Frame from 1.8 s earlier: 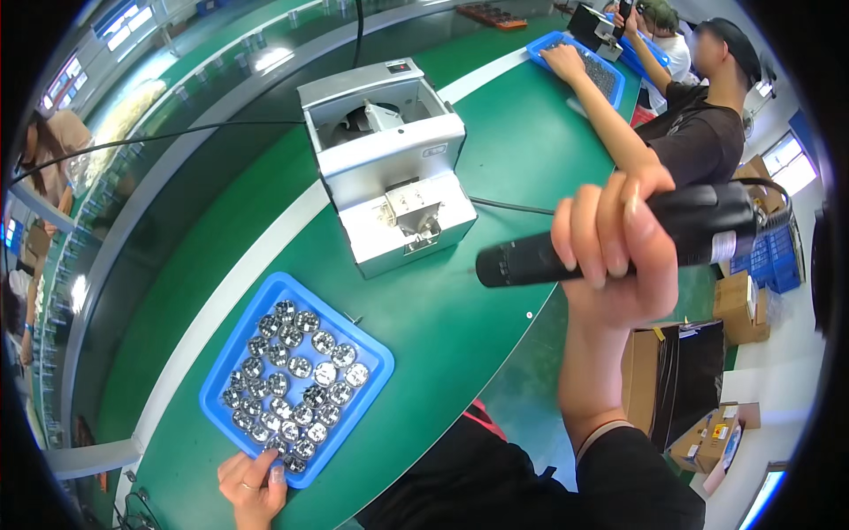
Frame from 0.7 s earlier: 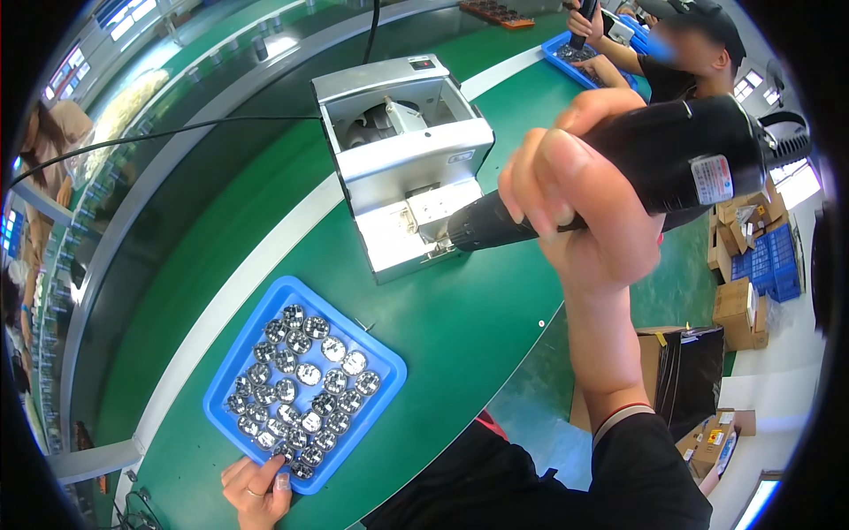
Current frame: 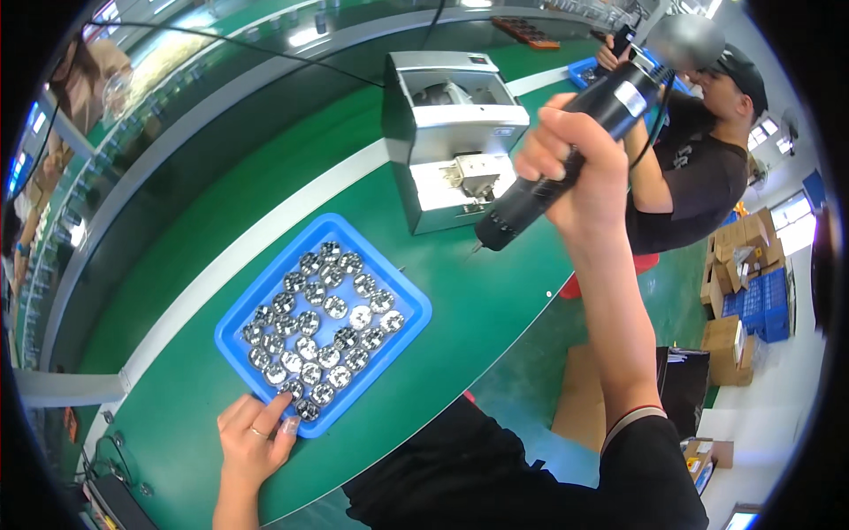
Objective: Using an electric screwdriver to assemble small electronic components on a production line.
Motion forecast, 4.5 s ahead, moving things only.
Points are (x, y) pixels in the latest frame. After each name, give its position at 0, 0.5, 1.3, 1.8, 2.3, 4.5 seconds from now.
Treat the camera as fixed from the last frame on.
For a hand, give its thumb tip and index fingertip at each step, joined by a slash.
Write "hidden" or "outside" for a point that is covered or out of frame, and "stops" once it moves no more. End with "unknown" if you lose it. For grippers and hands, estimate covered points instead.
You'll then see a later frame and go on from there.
black electric screwdriver: (568, 156) (608, 133) (584, 108) (579, 106) (556, 88) (571, 98)
right hand: (553, 111)/(554, 109) (585, 96)/(574, 89) (555, 76)/(548, 69) (561, 72)/(554, 67) (511, 83)/(512, 78) (544, 63)/(542, 62)

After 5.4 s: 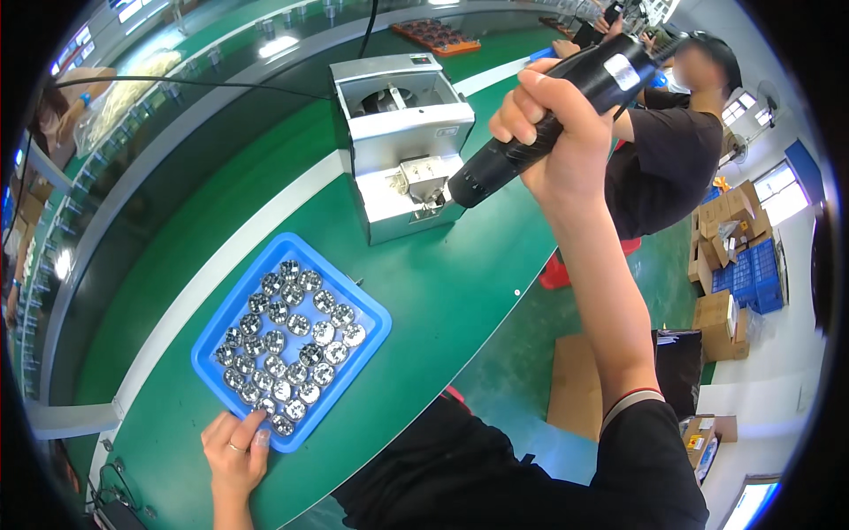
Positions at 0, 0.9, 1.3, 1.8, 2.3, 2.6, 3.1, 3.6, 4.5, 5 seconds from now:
black electric screwdriver: (552, 126) (545, 107) (529, 97) (521, 107) (536, 98) (531, 101) (526, 103) (507, 86) (504, 185) (219, 379)
left hand: (261, 430)/(258, 416) (263, 430)/(260, 419) (263, 430)/(261, 418) (265, 429)/(262, 414) (266, 429)/(265, 416) (267, 428)/(264, 415) (268, 429)/(264, 415) (264, 432)/(262, 418) (283, 425)/(272, 408) (286, 440)/(269, 414)
right hand: (536, 77)/(532, 73) (508, 79)/(496, 66) (504, 60)/(496, 56) (479, 76)/(479, 73) (506, 68)/(494, 51) (500, 69)/(487, 55) (498, 71)/(485, 58) (452, 63)/(462, 60) (517, 110)/(503, 103) (212, 375)/(211, 345)

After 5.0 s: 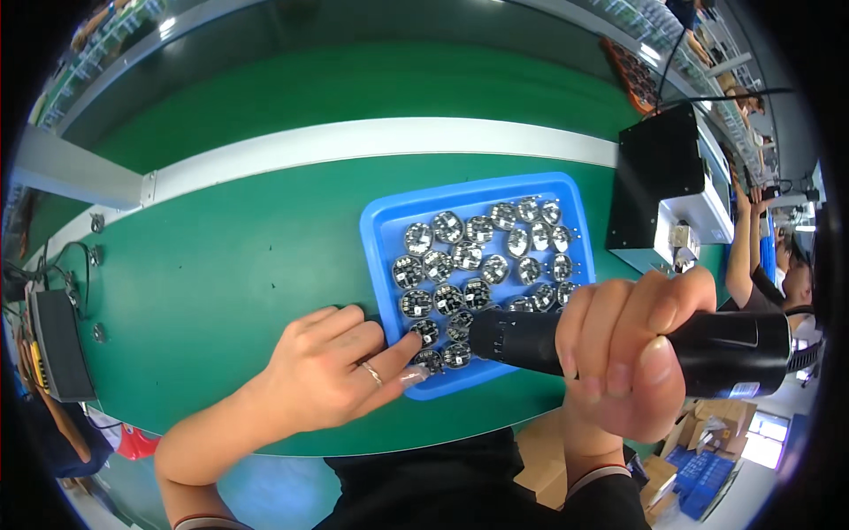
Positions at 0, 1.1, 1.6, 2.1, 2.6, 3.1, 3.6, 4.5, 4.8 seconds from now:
black electric screwdriver: (637, 347) (584, 364) (751, 359) (775, 321) (781, 320) (780, 313) (781, 315) (775, 261) (772, 260)
left hand: (396, 377)/(409, 342) (406, 365)/(415, 337) (401, 360)/(411, 334) (367, 355)/(381, 336) (375, 356)/(389, 336) (378, 354)/(390, 336) (375, 354)/(387, 336) stops
right hand: (660, 346)/(669, 308) (556, 372)/(599, 328) unknown

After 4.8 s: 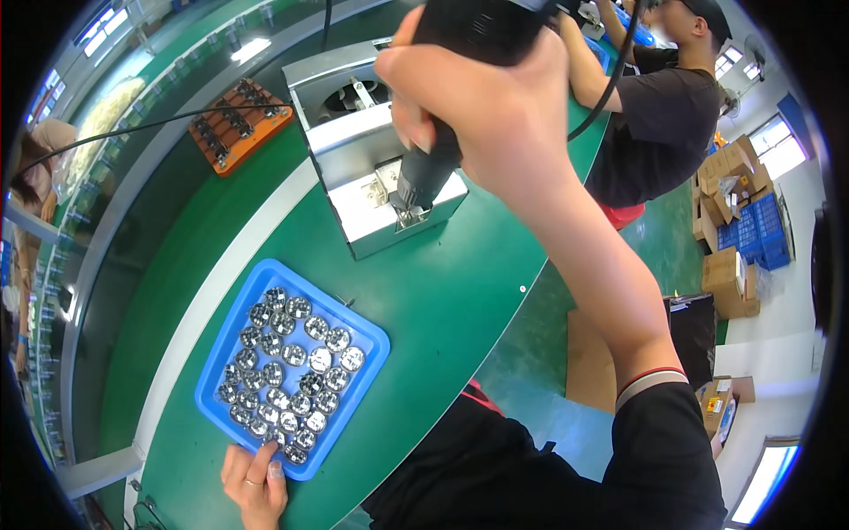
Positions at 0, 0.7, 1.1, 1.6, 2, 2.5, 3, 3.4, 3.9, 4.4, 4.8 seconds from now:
black electric screwdriver: (464, 73) (508, 136) (500, 158) (608, 71) (610, 49) (597, 133) (572, 132) (545, 96) (491, 66) (530, 138) (552, 162)
left hand: (274, 461)/(269, 446) (283, 457)/(275, 441) (292, 453)/(280, 441) (299, 450)/(287, 437) (297, 451)/(288, 439) (289, 453)/(284, 443) stops
right hand: (396, 57)/(396, 53) (462, 74)/(461, 62) (470, 94)/(461, 81) outside (618, 3)/(624, 18) (595, 69)/(573, 46) (518, 84)/(513, 88) (491, 64)/(477, 33) (437, 34)/(432, 27) (492, 98)/(496, 91) (520, 119)/(522, 113)

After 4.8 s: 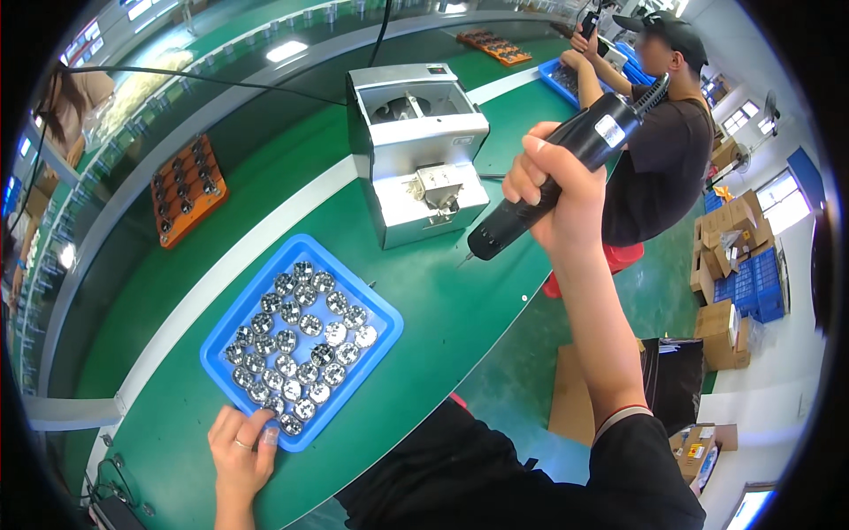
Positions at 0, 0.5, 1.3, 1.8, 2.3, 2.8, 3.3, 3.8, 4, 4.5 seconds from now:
black electric screwdriver: (554, 179) (580, 140) (576, 137) (559, 139) (581, 134) (570, 141) (566, 144) (568, 151) stops
right hand: (534, 143)/(536, 139) (583, 95)/(584, 96) (575, 92)/(562, 62) (561, 96)/(566, 107) (599, 88)/(601, 90) (579, 97)/(585, 112) (578, 103)/(582, 114) (582, 111)/(585, 125) stops

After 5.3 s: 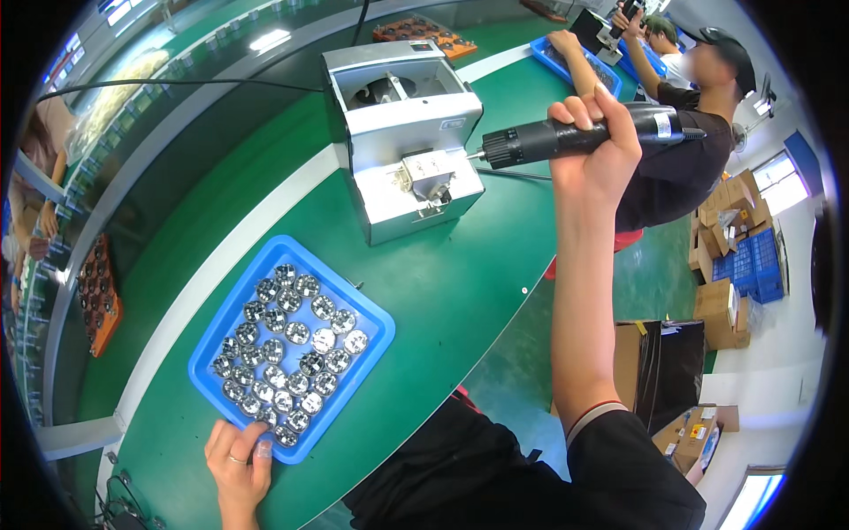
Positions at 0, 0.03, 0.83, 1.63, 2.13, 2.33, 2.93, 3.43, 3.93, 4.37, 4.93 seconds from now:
right hand: (604, 96)/(608, 107) (602, 96)/(606, 107) (620, 101)/(622, 111) (599, 94)/(600, 111) (599, 95)/(601, 112) (605, 96)/(605, 107) (588, 81)/(592, 96) (596, 91)/(599, 98) (593, 95)/(594, 112) stops

